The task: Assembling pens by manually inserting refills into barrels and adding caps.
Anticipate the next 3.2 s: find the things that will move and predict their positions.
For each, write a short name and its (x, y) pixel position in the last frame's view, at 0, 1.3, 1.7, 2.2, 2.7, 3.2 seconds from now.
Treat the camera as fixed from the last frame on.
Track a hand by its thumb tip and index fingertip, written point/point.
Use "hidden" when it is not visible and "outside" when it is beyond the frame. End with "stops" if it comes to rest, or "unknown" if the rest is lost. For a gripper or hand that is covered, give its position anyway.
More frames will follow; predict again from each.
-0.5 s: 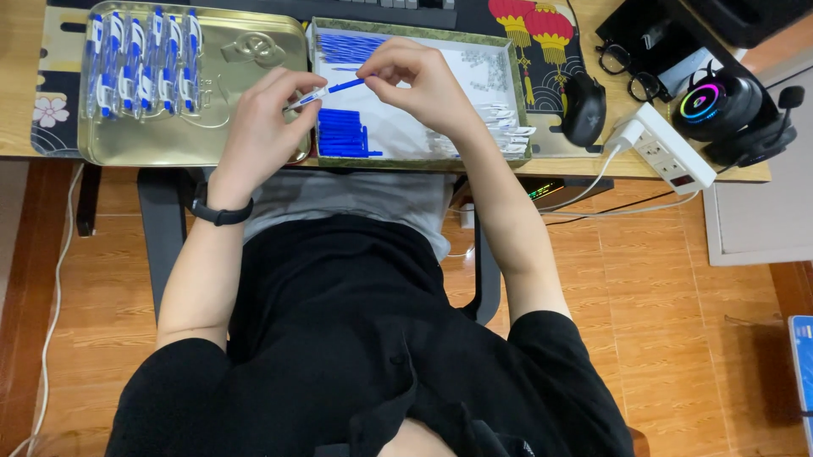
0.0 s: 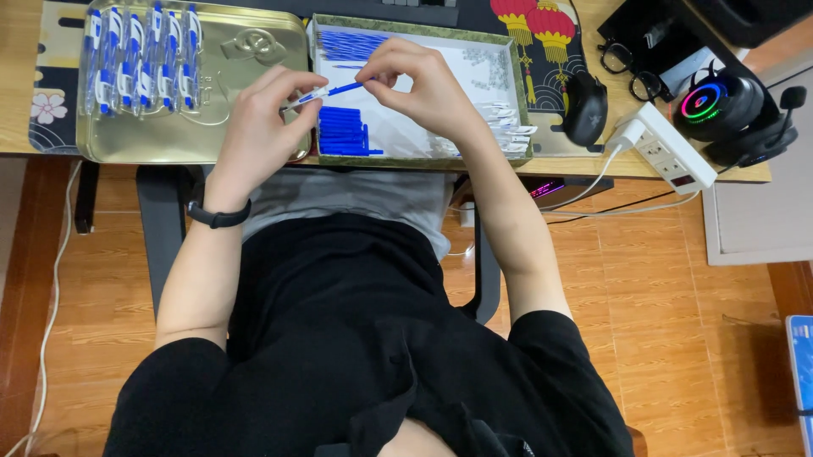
clear pen barrel with white and blue clip: (300, 100) (307, 110) (314, 114) (325, 125) (328, 116) (339, 94)
short blue plastic pen insert: (346, 86) (351, 97) (353, 104) hidden hidden hidden
left hand: (318, 99)/(326, 84) (335, 108)/(345, 94) (341, 113)/(347, 98) (349, 127)/(346, 101) (342, 121)/(336, 108) (340, 316)/(358, 298)
right hand: (363, 81)/(357, 86) (366, 93)/(358, 92) (354, 107)/(348, 101) (353, 135)/(358, 122) (368, 116)/(346, 112) (405, 89)/(384, 95)

